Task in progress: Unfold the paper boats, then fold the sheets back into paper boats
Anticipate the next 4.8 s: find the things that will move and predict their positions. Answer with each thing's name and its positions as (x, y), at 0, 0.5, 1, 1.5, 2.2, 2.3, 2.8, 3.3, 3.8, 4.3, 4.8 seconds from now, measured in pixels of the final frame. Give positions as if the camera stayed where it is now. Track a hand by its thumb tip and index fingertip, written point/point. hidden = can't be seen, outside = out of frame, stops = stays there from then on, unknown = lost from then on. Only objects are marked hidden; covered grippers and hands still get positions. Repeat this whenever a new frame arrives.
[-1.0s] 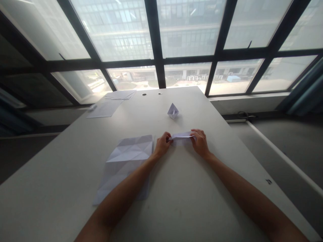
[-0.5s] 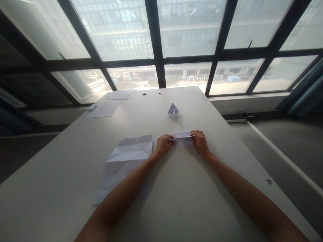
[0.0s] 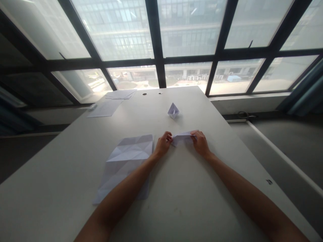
white folded paper sheet: (182, 138) (185, 138) (183, 135) (182, 131) (181, 132) (181, 132) (181, 133) (179, 131) (179, 137) stops
left hand: (172, 140)/(173, 136) (174, 144)/(177, 140) (174, 138)/(174, 132) (172, 134)/(172, 135) (171, 134)/(172, 135) (171, 134)/(172, 135) (171, 134)/(172, 135) (170, 134)/(171, 134) (176, 140)/(175, 136) (175, 139)/(171, 127) (174, 138)/(169, 126)
right hand: (191, 135)/(190, 136) (193, 133)/(193, 134) (191, 134)/(191, 135) (199, 130)/(198, 126) (198, 131)/(200, 130) (198, 131)/(200, 130) (196, 133)/(193, 134) (196, 132)/(194, 136) (192, 134)/(193, 132) (193, 134)/(192, 135) (190, 136)/(189, 136)

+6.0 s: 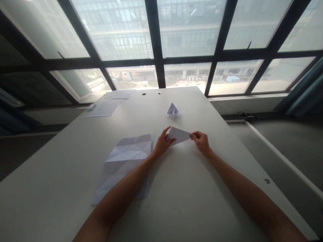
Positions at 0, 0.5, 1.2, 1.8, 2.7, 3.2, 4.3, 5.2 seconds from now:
left hand: (175, 139)/(170, 127) (171, 136)/(172, 134) (181, 149)/(181, 138) (178, 145)/(173, 134) (180, 146)/(176, 135) (179, 144)/(176, 135) (174, 140)/(172, 134) (173, 141)/(175, 137)
right hand: (190, 134)/(191, 137) (193, 134)/(192, 133) (181, 145)/(182, 137) (190, 139)/(196, 131) (183, 145)/(182, 138) (182, 144)/(182, 140) (184, 144)/(182, 139) (189, 139)/(189, 133)

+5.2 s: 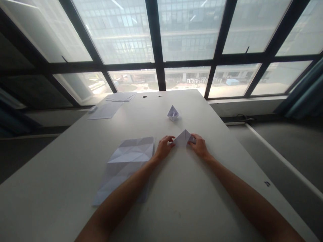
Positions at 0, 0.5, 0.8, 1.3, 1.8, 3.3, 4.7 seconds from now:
white folded paper sheet: (183, 138) (180, 137) (180, 138) (182, 139) (181, 140) (178, 134) (177, 135)
left hand: (174, 143)/(175, 139) (171, 140)/(170, 133) (171, 140)/(171, 138) (174, 140)/(174, 141) (174, 140)/(176, 139) (166, 134)/(168, 137) (165, 134)/(167, 137)
right hand: (189, 141)/(189, 135) (188, 139)/(189, 141) (189, 139)/(188, 140) (190, 138)/(190, 139) (190, 139)/(189, 140) (192, 136)/(193, 134) (186, 144)/(190, 145)

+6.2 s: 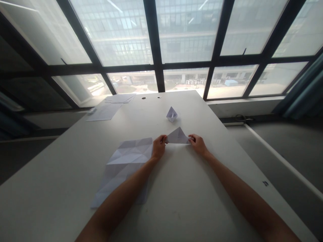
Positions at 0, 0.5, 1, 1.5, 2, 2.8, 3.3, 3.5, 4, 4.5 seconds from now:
white folded paper sheet: (178, 136) (178, 135) (176, 134) (181, 132) (183, 134) (183, 137) (184, 138) (184, 137) (183, 134) (185, 132)
left hand: (167, 136)/(168, 138) (165, 135)/(167, 137) (164, 135)/(166, 137) (166, 135)/(170, 138) (171, 140)/(174, 141) (172, 143)/(176, 147) (177, 144)/(176, 146) (175, 142)/(173, 146) (174, 141)/(169, 138) (176, 144)/(177, 140)
right hand: (189, 139)/(188, 137) (191, 137)/(192, 136) (188, 139)/(187, 137) (194, 134)/(192, 140) (195, 134)/(194, 138) stops

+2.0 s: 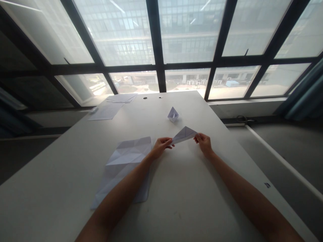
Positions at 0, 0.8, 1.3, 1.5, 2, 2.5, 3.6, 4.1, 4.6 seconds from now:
left hand: (172, 140)/(175, 142) (173, 144)/(177, 148) (177, 145)/(177, 147) (176, 142)/(174, 146) (175, 141)/(170, 139) (177, 144)/(178, 141) (175, 143)/(174, 143) (171, 138)/(170, 137) (175, 139)/(175, 143)

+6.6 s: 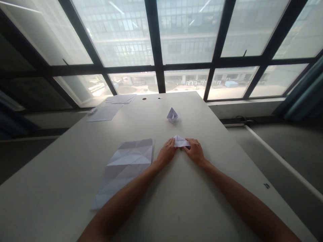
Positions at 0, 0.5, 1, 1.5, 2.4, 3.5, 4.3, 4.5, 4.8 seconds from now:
white folded paper sheet: (180, 142) (182, 140) (178, 145) (181, 151) hidden (181, 149) (178, 150) (179, 147) (180, 147)
left hand: (177, 147)/(176, 138) (172, 144)/(175, 137) (171, 143)/(176, 138) (179, 152)/(180, 142) unknown
right hand: (184, 146)/(185, 139) (187, 140)/(191, 133) (187, 144)/(180, 139) (190, 148)/(180, 145) (192, 141)/(190, 134) (183, 149)/(179, 140) (183, 150)/(177, 144) (187, 148)/(181, 141) (187, 147)/(183, 140)

